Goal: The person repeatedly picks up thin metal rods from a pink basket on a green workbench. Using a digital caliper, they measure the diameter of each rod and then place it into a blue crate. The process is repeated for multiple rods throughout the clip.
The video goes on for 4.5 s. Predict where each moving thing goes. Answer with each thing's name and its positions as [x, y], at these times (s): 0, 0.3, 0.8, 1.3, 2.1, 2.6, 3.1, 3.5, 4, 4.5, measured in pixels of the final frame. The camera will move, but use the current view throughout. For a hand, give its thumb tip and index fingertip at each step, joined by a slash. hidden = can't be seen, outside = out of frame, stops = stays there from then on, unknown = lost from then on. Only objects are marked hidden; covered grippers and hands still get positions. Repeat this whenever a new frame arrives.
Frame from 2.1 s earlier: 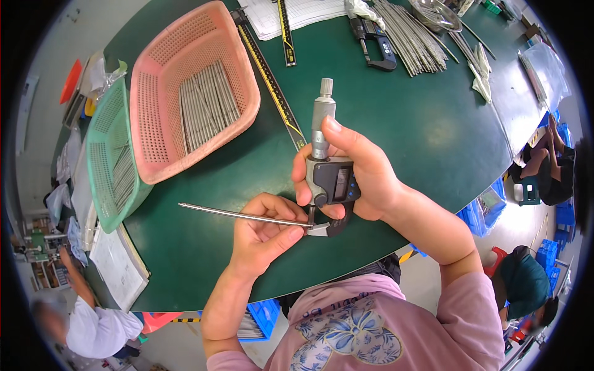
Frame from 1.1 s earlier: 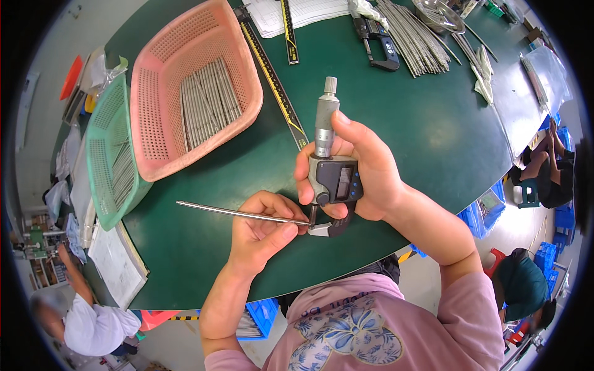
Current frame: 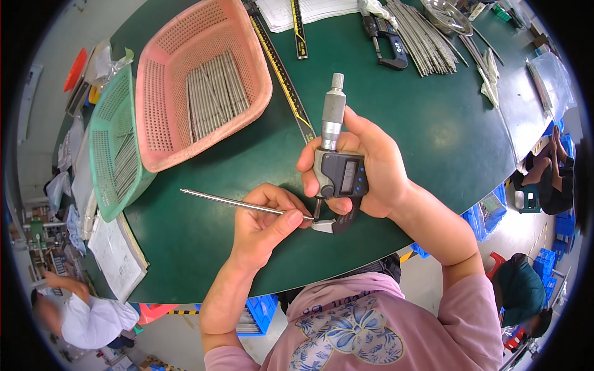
digital micrometer: [334, 167] [336, 169] [333, 168] [342, 173] [313, 184] [320, 186] [325, 180] [326, 185] [346, 158] [344, 162]
thin metal rod: [247, 205] [247, 205] [251, 203] [283, 226] [364, 36] stops
thin metal rod: hidden hidden hidden hidden hidden hidden [199, 107] [222, 197] [240, 196] [243, 196]
left hand: [299, 214]/[290, 208] [301, 215]/[291, 210] [294, 212]/[289, 209] [301, 269]/[297, 263] [342, 26]/[329, 46] [195, 109]/[187, 123] [185, 100]/[201, 108] [258, 198]/[254, 187] [284, 203]/[281, 196] [289, 204]/[283, 198]
right hand: [350, 108]/[307, 166] [351, 105]/[310, 170] [350, 104]/[305, 169] [361, 105]/[303, 174] [316, 136]/[286, 183] [324, 143]/[293, 183] [307, 185]/[300, 179] [303, 195]/[303, 191] [368, 100]/[319, 152] [369, 101]/[315, 157]

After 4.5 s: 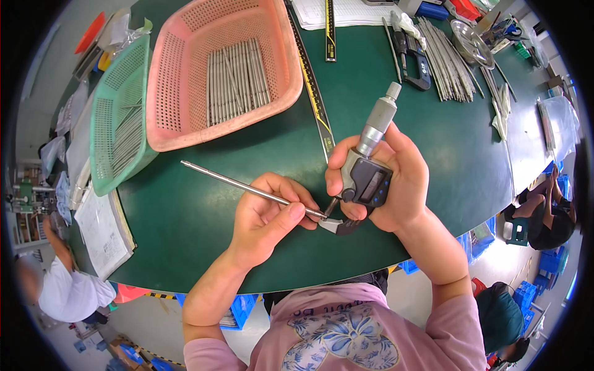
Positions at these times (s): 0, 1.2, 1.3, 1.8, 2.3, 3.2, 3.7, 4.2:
thin metal rod: [253, 190] [256, 198] [256, 199] [260, 198] [255, 207] [258, 199] [260, 199] [256, 205]
left hand: [300, 205]/[294, 198] [306, 220]/[296, 206] [307, 223]/[296, 207] [308, 216]/[299, 208] [308, 227]/[298, 211] [311, 220]/[301, 210] stops
right hand: [396, 117]/[336, 162] [381, 117]/[330, 166] [382, 117]/[331, 167] [384, 117]/[332, 172] [379, 118]/[326, 170] [382, 117]/[329, 166] [383, 116]/[333, 173] [380, 114]/[325, 169]

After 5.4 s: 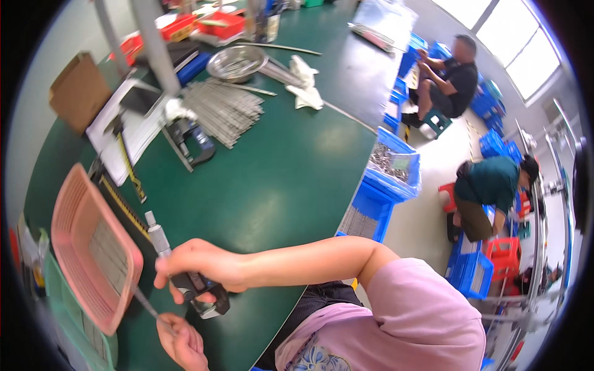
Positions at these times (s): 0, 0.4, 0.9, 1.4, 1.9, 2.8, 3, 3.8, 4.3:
digital micrometer: [186, 276] [180, 263] [188, 292] [192, 272] [192, 282] [193, 284] stops
thin metal rod: [151, 309] [170, 311] [163, 342] [165, 335] [169, 334] stops
left hand: [183, 328]/[182, 321] [190, 336]/[184, 320] [185, 330]/[166, 308] [189, 323]/[191, 317] [201, 325]/[201, 319] [208, 326]/[198, 321] [212, 329]/[200, 320] [211, 326]/[201, 322] [204, 323]/[201, 320]
right hand: [163, 259]/[169, 287] [166, 284]/[170, 279] [182, 306]/[184, 304] [179, 223]/[177, 279] [172, 237]/[179, 289] [173, 240]/[179, 292] [168, 245]/[181, 294] stops

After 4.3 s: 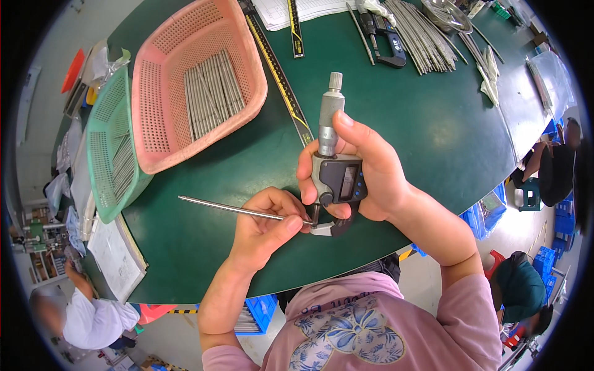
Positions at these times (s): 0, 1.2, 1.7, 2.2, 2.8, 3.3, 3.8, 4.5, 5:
digital micrometer: [333, 172] [334, 175] [343, 166] [340, 162] [333, 169] [323, 174] [320, 168] [322, 177] [342, 159]
thin metal rod: [245, 211] [248, 222] [118, 161] [139, 172] hidden hidden hidden hidden hidden
thin metal rod: hidden hidden hidden hidden hidden hidden hidden [216, 192] [232, 197]
left hand: [299, 219]/[292, 214] [300, 231]/[294, 216] [151, 184]/[153, 165] [129, 181]/[130, 171] [132, 145]/[129, 145] [142, 110]/[141, 112] [203, 87]/[203, 102] [259, 198]/[250, 179] [276, 206]/[261, 191]
right hand: [344, 107]/[306, 174] [339, 110]/[305, 180] [357, 103]/[314, 157] [357, 101]/[316, 150] [346, 114]/[305, 164] [328, 130]/[297, 170] [320, 134]/[293, 165] [297, 196]/[299, 194] [370, 96]/[314, 151]

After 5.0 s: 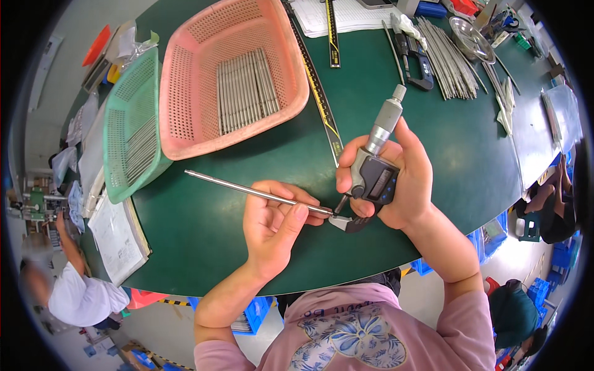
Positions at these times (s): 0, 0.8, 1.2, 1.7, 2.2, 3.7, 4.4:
digital micrometer: [372, 170] [369, 173] [362, 174] [363, 176] [360, 175] stops
thin metal rod: [259, 193] [266, 194] [267, 198] [269, 203] [271, 202] [267, 211] [268, 210]
left hand: [302, 207]/[288, 191] [316, 219]/[302, 198] [318, 219]/[307, 203] [322, 228]/[313, 207] [319, 221]/[311, 209] [321, 231]/[311, 220] [319, 228]/[310, 219]
right hand: [404, 115]/[347, 159] [398, 117]/[344, 167] [386, 119]/[337, 167] [383, 118]/[339, 173] [380, 121]/[335, 172] [383, 121]/[335, 179] [378, 124]/[332, 176]

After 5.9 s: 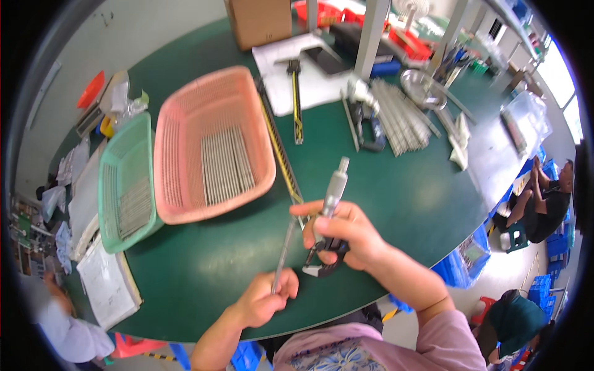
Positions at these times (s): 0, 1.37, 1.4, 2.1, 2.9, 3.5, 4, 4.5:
digital micrometer: [328, 225] [324, 232] [324, 233] [322, 238] stops
thin metal rod: [283, 255] [248, 265] [248, 265] [251, 266] [248, 273] [246, 271] [250, 270] [248, 267]
left hand: [283, 303]/[289, 295] [278, 267]/[279, 268] [279, 268]/[279, 269] [281, 273]/[280, 271] [291, 286]/[282, 273] [293, 281]/[285, 275] [293, 284]/[285, 274] [291, 275]/[284, 272]
right hand: [317, 219]/[298, 219] [339, 188]/[299, 228] [337, 189]/[299, 229] [327, 194]/[304, 239] [328, 193]/[300, 242] [332, 188]/[296, 238] [327, 194]/[302, 242] [333, 188]/[296, 239]

